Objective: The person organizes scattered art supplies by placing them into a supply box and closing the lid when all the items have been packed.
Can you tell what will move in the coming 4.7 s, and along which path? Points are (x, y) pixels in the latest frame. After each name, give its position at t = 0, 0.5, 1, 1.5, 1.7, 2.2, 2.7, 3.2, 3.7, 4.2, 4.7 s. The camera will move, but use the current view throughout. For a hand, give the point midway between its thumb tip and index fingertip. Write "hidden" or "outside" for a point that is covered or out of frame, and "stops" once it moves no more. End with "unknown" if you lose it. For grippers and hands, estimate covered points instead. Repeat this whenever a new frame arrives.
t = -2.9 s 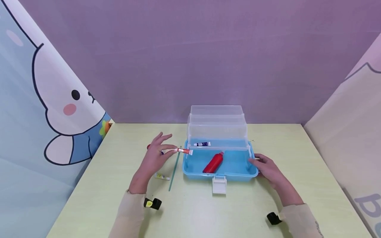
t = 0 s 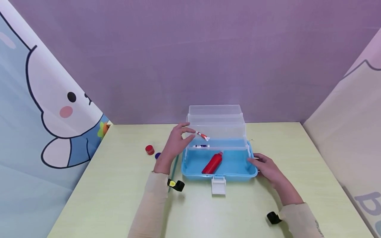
left hand: (194, 134) (193, 135) (184, 140) (177, 150) (174, 154) (166, 163) (162, 171) (160, 179) (163, 180) (165, 182) (165, 178)

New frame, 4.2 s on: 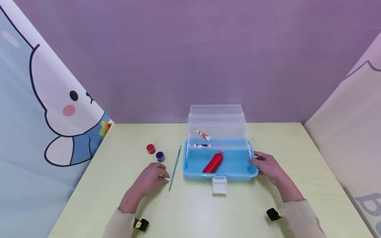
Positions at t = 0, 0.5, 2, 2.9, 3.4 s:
yellow paint tube: (162, 177) (164, 175) (152, 166) (167, 151) (177, 148)
left hand: (167, 181) (167, 177) (151, 165) (165, 149) (175, 146)

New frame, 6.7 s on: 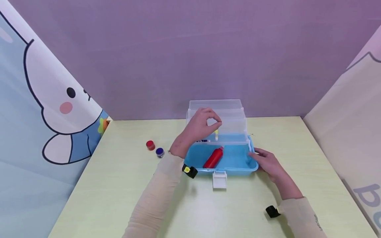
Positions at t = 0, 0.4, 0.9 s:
left hand: (220, 125) (217, 127) (209, 131)

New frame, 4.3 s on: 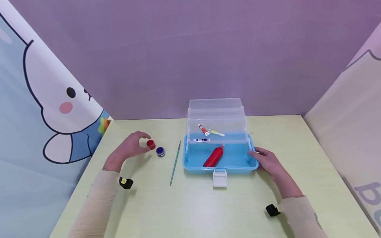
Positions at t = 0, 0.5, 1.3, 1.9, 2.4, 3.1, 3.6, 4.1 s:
small red paint pot: (151, 144) (151, 144) (151, 144) (150, 144) (148, 141) (149, 133) (160, 125) (169, 116)
left hand: (149, 144) (149, 146) (150, 143) (150, 144) (149, 143) (150, 134) (162, 126) (172, 118)

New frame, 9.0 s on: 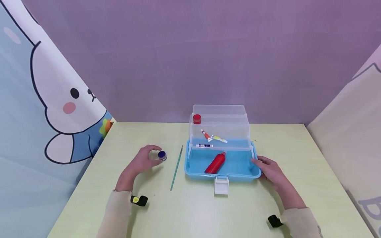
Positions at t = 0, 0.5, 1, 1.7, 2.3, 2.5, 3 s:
small blue paint pot: (162, 155) (162, 155) (162, 155) (162, 154) (164, 141) (165, 136) (171, 124)
left hand: (160, 156) (160, 156) (162, 156) (163, 154) (165, 143) (167, 137) (173, 126)

